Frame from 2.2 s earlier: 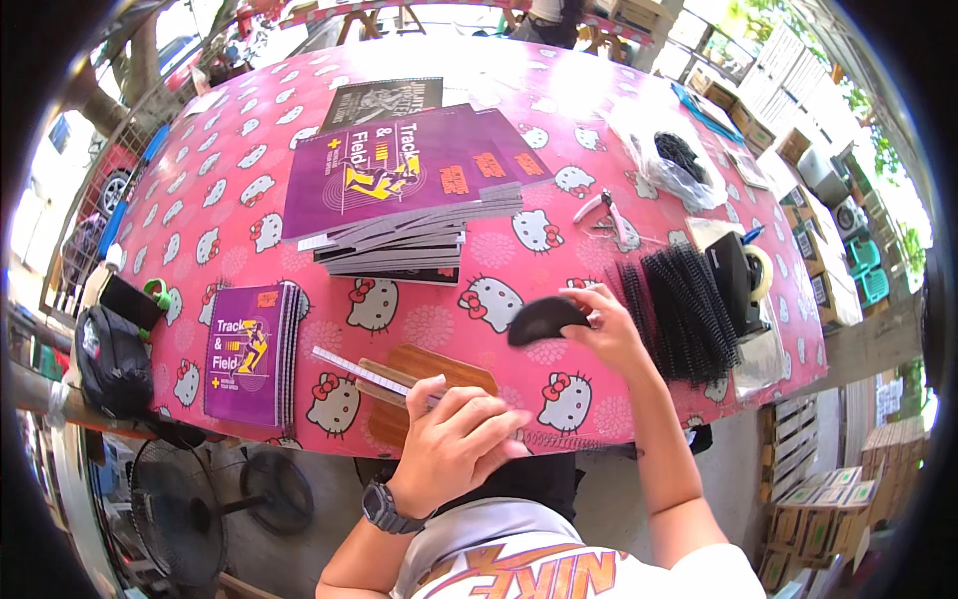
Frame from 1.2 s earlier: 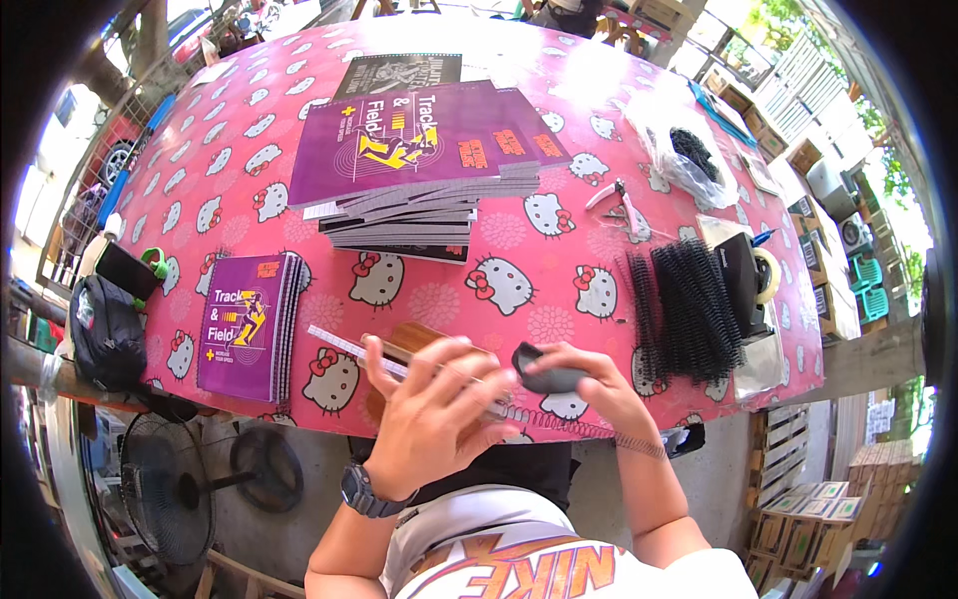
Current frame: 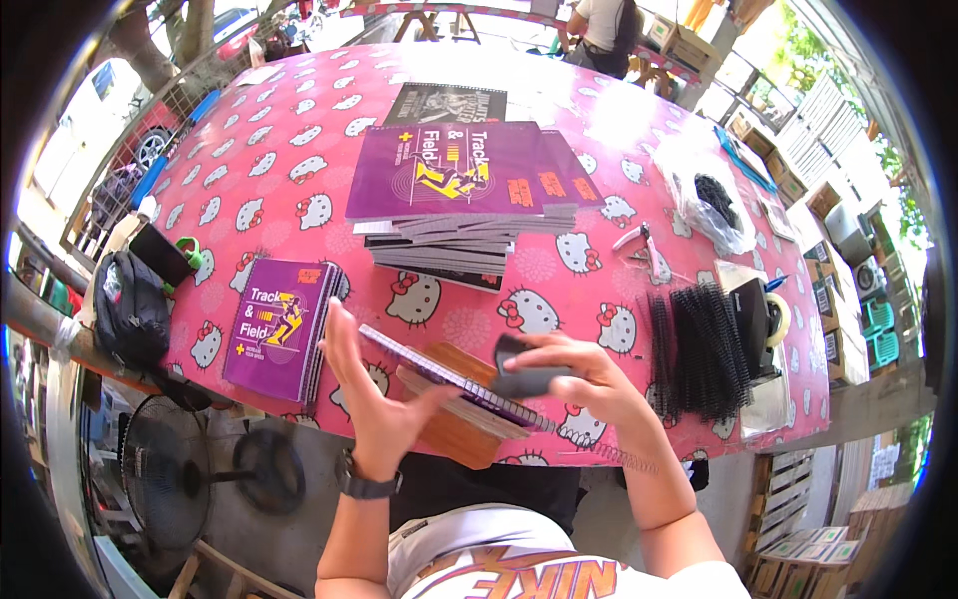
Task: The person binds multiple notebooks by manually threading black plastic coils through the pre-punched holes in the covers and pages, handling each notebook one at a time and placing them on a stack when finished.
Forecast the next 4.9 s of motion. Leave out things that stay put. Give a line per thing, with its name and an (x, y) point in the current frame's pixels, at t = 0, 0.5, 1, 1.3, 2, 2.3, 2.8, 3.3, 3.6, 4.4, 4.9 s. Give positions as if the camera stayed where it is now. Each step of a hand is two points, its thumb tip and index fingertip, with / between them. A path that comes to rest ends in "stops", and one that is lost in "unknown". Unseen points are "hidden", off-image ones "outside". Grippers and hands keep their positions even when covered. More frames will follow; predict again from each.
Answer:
black curved rubber pad: (524, 371) (504, 378) (474, 357) (473, 344) (489, 324) (520, 331) stops
purple Track & Field notebook: (449, 383) (451, 382) (466, 391) (476, 392) (493, 410) (524, 420) (513, 415) (510, 423) (520, 428) (560, 428) (447, 394)
black plastic spiral coil: (539, 421) (526, 417) (505, 409) (496, 398) (505, 408) (539, 412) (528, 398) (525, 406) (538, 415) (588, 424) (469, 395)
left hand: (456, 379)/(371, 305) (406, 349)/(370, 299) (410, 349)/(390, 308) (417, 355)/(398, 312) (441, 374)/(438, 333) (466, 376)/(470, 350) (518, 403)/(508, 386) (520, 409)/(506, 392) (529, 413)/(518, 402) (548, 390)/(544, 376) (340, 350)/(372, 340)
right hand: (531, 403)/(508, 368) (547, 397)/(500, 377) (512, 359)/(470, 351) (491, 363)/(465, 345) (492, 360)/(490, 315) (536, 397)/(542, 344) (524, 415)/(541, 389) (517, 428)/(535, 395) (525, 434)/(543, 402) (652, 367)/(675, 335) (550, 400)/(561, 369)

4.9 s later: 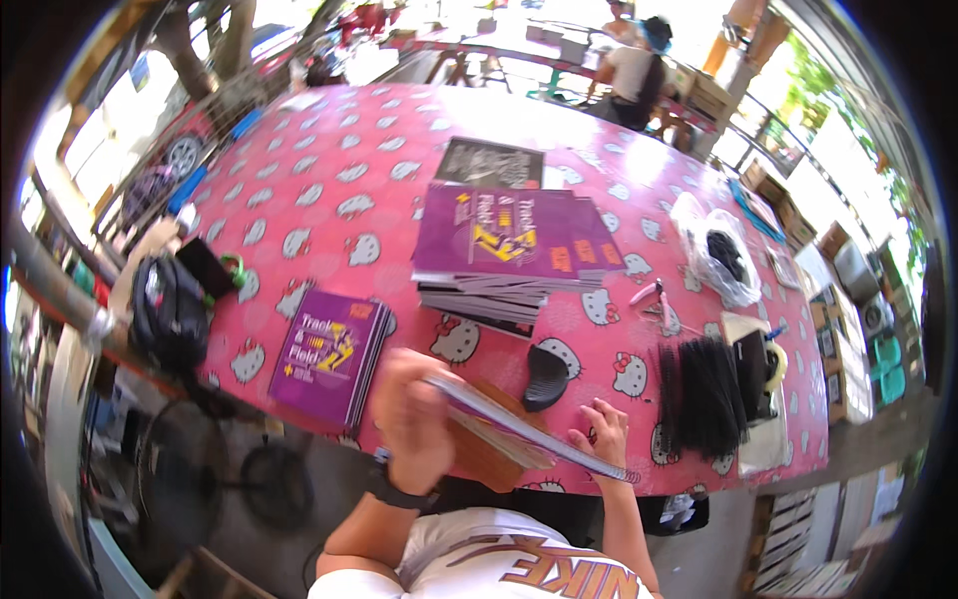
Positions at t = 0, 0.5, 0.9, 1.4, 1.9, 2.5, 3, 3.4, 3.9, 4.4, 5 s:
black curved rubber pad: (543, 377) (543, 377) (543, 377) (543, 377) (617, 361) stops
purple Track & Field notebook: (509, 424) (281, 381) (322, 350) stops
purple Track & Field notebook: (497, 232) (497, 232) (497, 232) (497, 232) (502, 231) (527, 417) (492, 424) (501, 382) (503, 387) (490, 391) (492, 387)
black plastic spiral coil: (524, 425) (290, 367) (364, 366) (365, 370) hidden hidden hidden hidden hidden hidden hidden
black plastic spiral coil: hidden hidden hidden hidden hidden hidden hidden (661, 375) (667, 370) (634, 435) (614, 426)
left hand: (427, 385)/(444, 378) (210, 284)/(218, 281) (393, 306)/(379, 296) (393, 321)/(383, 310) (424, 246)/(422, 238) (440, 381)/(434, 366) (443, 391)/(451, 377) (435, 344)/(439, 320) (429, 331)/(426, 305) (573, 430)/(570, 400) (576, 419)/(581, 385)
right hand: (570, 437)/(581, 409) (599, 398)/(600, 391) (599, 401)/(598, 395) (566, 394)/(572, 372) (598, 381)/(617, 356) (565, 466)/(570, 453) (542, 477)/(553, 448) (636, 389)/(640, 374) (654, 375)/(663, 371) (623, 425)/(616, 406) (599, 429)/(602, 413)

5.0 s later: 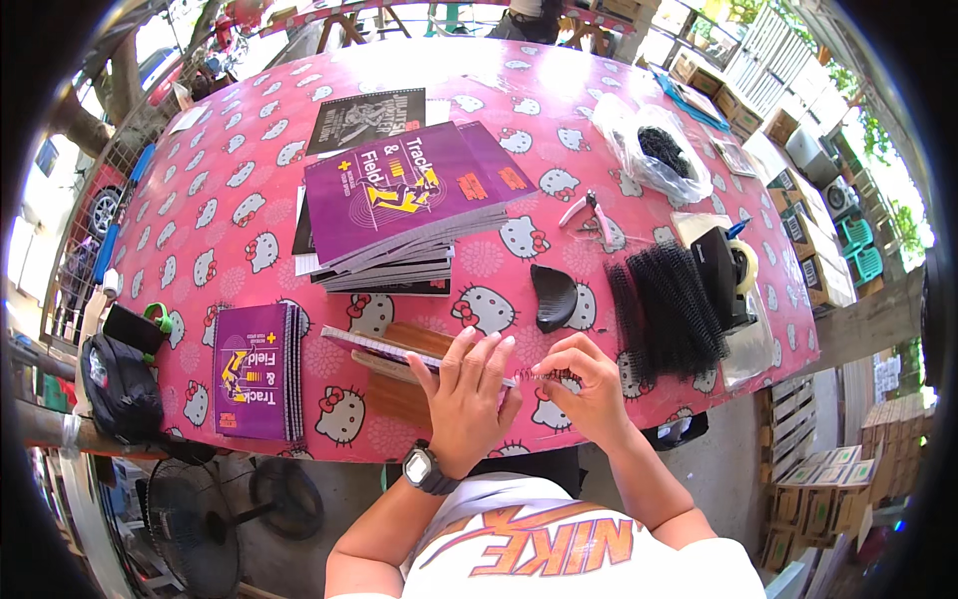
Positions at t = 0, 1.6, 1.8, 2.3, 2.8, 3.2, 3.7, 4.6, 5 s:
black curved rubber pad: (554, 298) (552, 328) (546, 372) (522, 337) (509, 339) (483, 343) (467, 328) (473, 364) (455, 346)
purple Track & Field notebook: (419, 361) (424, 357) (417, 359) (416, 358) (423, 359) (433, 361) (426, 361) (461, 374) (473, 379)
black plastic spiral coil: (557, 380) (564, 408) (557, 416) (562, 388) (538, 387) (522, 381) (522, 384) (530, 402) (510, 398)
wooden slotted stand: (419, 376) (419, 376) (419, 376) (419, 376) (419, 376) (419, 376) (419, 376) (428, 389) (439, 392)
left hand: (513, 378)/(507, 342) (508, 387)/(504, 375) (508, 385)/(503, 369) (502, 393)/(490, 367) (465, 387)/(454, 357) (450, 382)/(433, 344) (452, 385)/(407, 313) (392, 352)/(394, 329) (388, 349)/(395, 329)
right hand: (541, 386)/(538, 369) (553, 343)/(536, 325) (584, 361)/(528, 356) (530, 342)/(506, 333) (510, 355)/(506, 328) (487, 360)/(472, 336) (474, 355)/(462, 325) (511, 383)/(468, 357) (489, 360)/(450, 338)

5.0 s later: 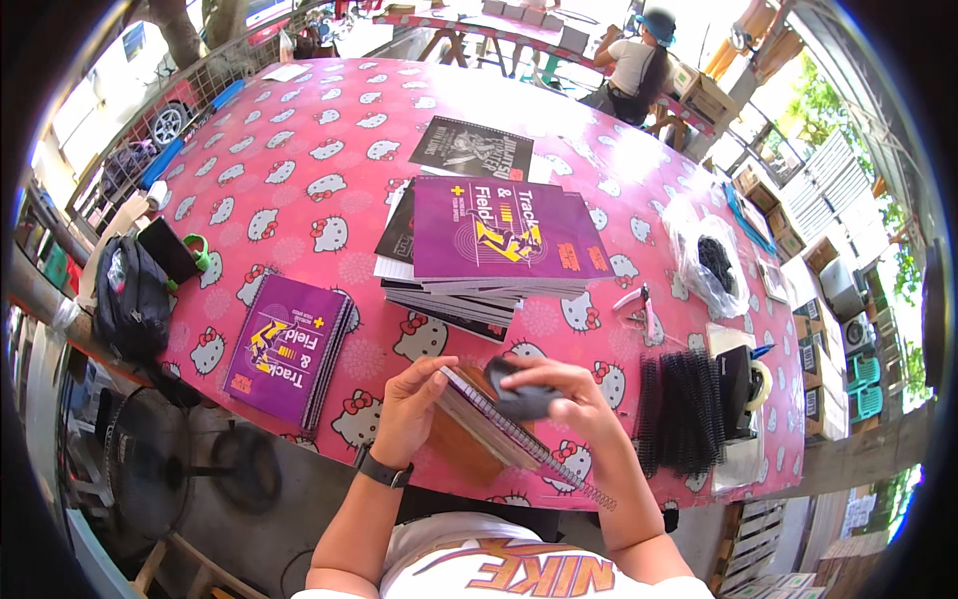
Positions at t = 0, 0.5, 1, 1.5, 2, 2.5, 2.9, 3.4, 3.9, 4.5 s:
black curved rubber pad: (519, 392) (490, 384) (519, 393) (548, 401) (548, 401) (541, 404) (585, 398) (604, 401) stops
purple Track & Field notebook: (503, 424) (501, 421) (549, 443) (542, 450) (374, 372) (289, 348) (283, 344) stops
purple Track & Field notebook: (500, 231) (500, 231) (500, 231) (500, 231) (500, 231) (500, 231) (500, 231) (497, 232) (511, 377) (525, 419)
black plastic spiral coil: (539, 451) (517, 430) (566, 424) (552, 432) (389, 357) (327, 358) stops
left hand: (442, 374)/(454, 358) (440, 370)/(452, 356) (550, 409)/(559, 392) (545, 417)/(546, 407) (228, 341)/(244, 333) (231, 374)/(208, 370) (330, 379)/(314, 332) (405, 349)/(389, 323) (432, 342)/(415, 294) (440, 389)/(442, 381)
right hand: (551, 414)/(513, 383) (503, 393)/(485, 368) (556, 429)/(572, 397) (545, 425)/(566, 416) (657, 371)/(662, 341) (551, 405)/(560, 381) (606, 382)/(608, 373) (571, 254)/(574, 262) (623, 390)/(638, 378) (560, 453)/(563, 440)

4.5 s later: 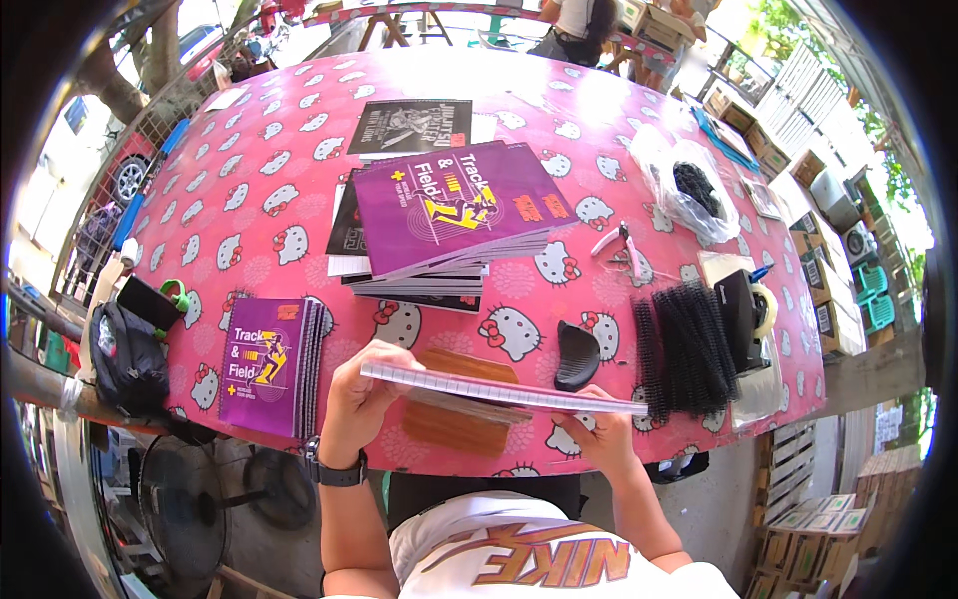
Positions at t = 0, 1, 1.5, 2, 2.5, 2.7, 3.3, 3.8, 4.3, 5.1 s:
black curved rubber pad: (576, 355) (576, 355) (576, 355) (576, 355) (549, 350) (549, 349) (563, 402) (551, 392) (551, 413) (558, 424)
purple Track & Field notebook: (501, 392) (445, 389) (445, 384) (436, 390) (440, 387) (440, 387) (438, 388) (443, 390) (441, 399) (447, 402)
black plastic spiral coil: hidden (622, 393) (576, 414) (559, 435) (567, 432) (566, 434) (584, 439) (589, 432) (575, 441) (563, 448)
left hand: (410, 378)/(409, 369) (551, 433)/(520, 360) (540, 411)/(537, 377) (530, 430)/(527, 416) (534, 431)/(528, 416) (539, 427)/(528, 415) (527, 428)/(522, 410) (496, 425)/(487, 411) (494, 428)/(482, 413) (505, 430)/(484, 414)
right hand: (554, 419)/(555, 405) (614, 392)/(598, 364) (560, 417)/(554, 398) (549, 426)/(537, 399) (546, 392)/(548, 345) (537, 377)/(553, 342) (605, 395)/(556, 390) (566, 413)/(533, 382) (567, 458)/(544, 427) (584, 427)/(570, 412)

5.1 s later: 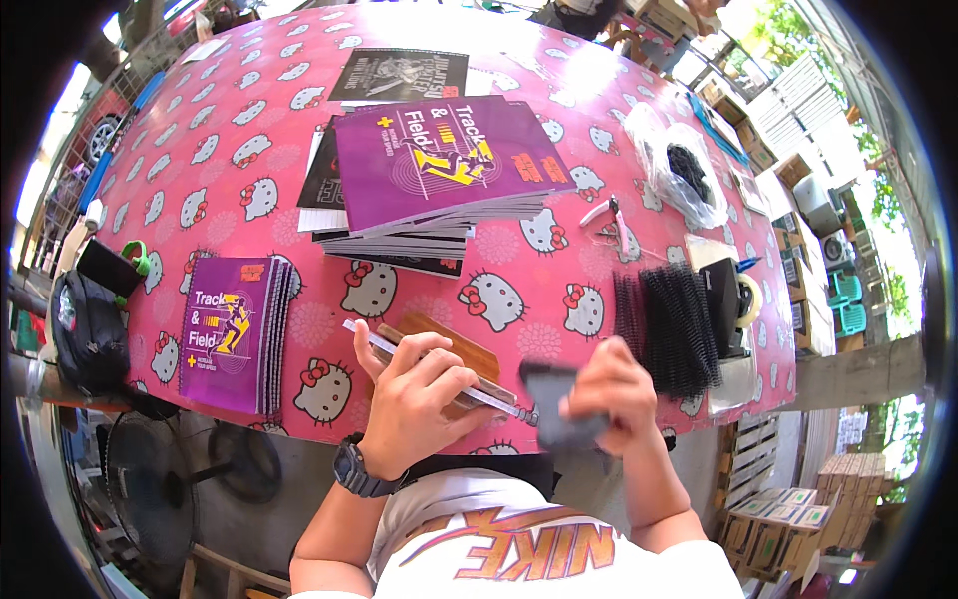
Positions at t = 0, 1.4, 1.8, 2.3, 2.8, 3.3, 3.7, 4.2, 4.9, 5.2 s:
black curved rubber pad: (560, 406) (498, 360) (515, 405) (528, 386) (498, 361) (467, 341) (447, 303) (495, 296) stops
purple Track & Field notebook: (430, 373) (451, 371) (457, 377) (463, 374) (465, 375) (453, 366) (451, 371) (507, 398) (494, 392) (504, 388)
black plastic spiral coil: (554, 428) (547, 428) (528, 445) (534, 438) (517, 419) (480, 383) (469, 374) (530, 394) (514, 368) (515, 370)
wooden slotted stand: (437, 370) (435, 382) (442, 385) (442, 384) (444, 383) (438, 384) (445, 396) stops
left hand: (492, 406)/(471, 388) (447, 378)/(363, 289) (455, 374)/(386, 288) (451, 367)/(388, 282) (448, 362)/(395, 282) (413, 326)/(388, 275) (399, 326)/(389, 289) (476, 358)/(469, 326) (483, 365)/(479, 348) (496, 369)/(489, 361)
right hand: (576, 406)/(565, 390) (501, 383)/(474, 364) (557, 434)/(500, 396) (557, 411)/(514, 382) (521, 384)/(494, 361) (492, 355)/(464, 338) (447, 308)/(440, 301) (510, 379)/(518, 330) (513, 394)/(523, 349) (520, 389)/(529, 356)

